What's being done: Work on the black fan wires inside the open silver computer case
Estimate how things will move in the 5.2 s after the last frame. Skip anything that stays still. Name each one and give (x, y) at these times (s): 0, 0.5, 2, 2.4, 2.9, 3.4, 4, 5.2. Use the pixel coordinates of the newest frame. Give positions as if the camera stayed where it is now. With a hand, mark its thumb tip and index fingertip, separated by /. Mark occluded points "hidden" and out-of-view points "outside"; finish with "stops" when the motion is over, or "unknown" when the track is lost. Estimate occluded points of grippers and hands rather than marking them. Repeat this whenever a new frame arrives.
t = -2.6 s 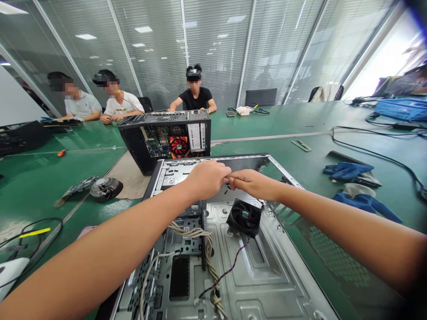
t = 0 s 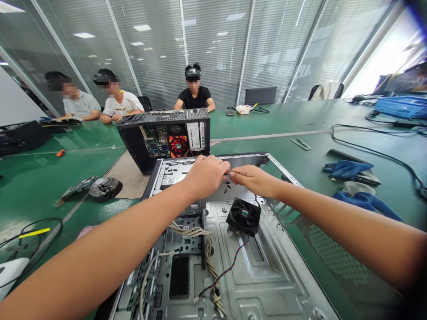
right hand: (230, 176)/(238, 185) (230, 175)/(237, 185) (230, 175)/(237, 185) (230, 176)/(238, 185) (230, 175)/(238, 185) (230, 177)/(238, 186) (230, 178)/(236, 188) (229, 176)/(229, 185)

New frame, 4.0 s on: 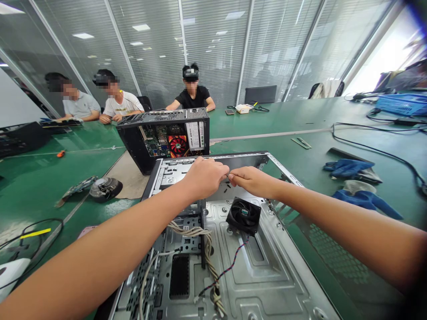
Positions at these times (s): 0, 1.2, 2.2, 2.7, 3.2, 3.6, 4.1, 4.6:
thin black wire with connector: (228, 173) (228, 173) (229, 176) (229, 177) (225, 181) (225, 182) (226, 182) (228, 175)
left hand: (223, 175)/(221, 179) (224, 179)/(221, 177) (222, 178)/(220, 181) (224, 179)/(218, 181) (219, 183)/(216, 186) (218, 186)/(215, 190) (220, 186)/(216, 189) (223, 177)/(220, 176)
right hand: (229, 177)/(235, 188) (228, 176)/(228, 185) (229, 179)/(231, 187) (228, 181)/(230, 190) (226, 185)/(223, 193) (225, 186)/(227, 194) (226, 185)/(230, 193) (230, 176)/(237, 185)

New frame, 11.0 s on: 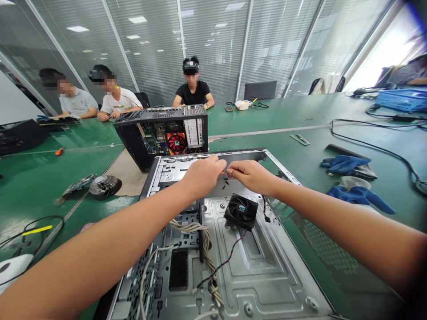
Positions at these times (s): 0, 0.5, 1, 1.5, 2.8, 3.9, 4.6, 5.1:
thin black wire with connector: (226, 171) (227, 171) (226, 172) (226, 173) (225, 178) (224, 175) (223, 179) (221, 181)
left hand: (222, 170)/(218, 173) (223, 170)/(219, 174) (222, 174)/(220, 177) (224, 174)/(220, 177) (223, 180)/(219, 182) (221, 177)/(218, 179) (219, 180)/(217, 183) (217, 184)/(218, 185)
right hand: (229, 171)/(231, 180) (229, 171)/(230, 177) (229, 172)/(228, 177) (230, 173)/(230, 178) (229, 180)/(227, 186) (226, 177)/(225, 184) (225, 180)/(221, 187) (225, 183)/(227, 190)

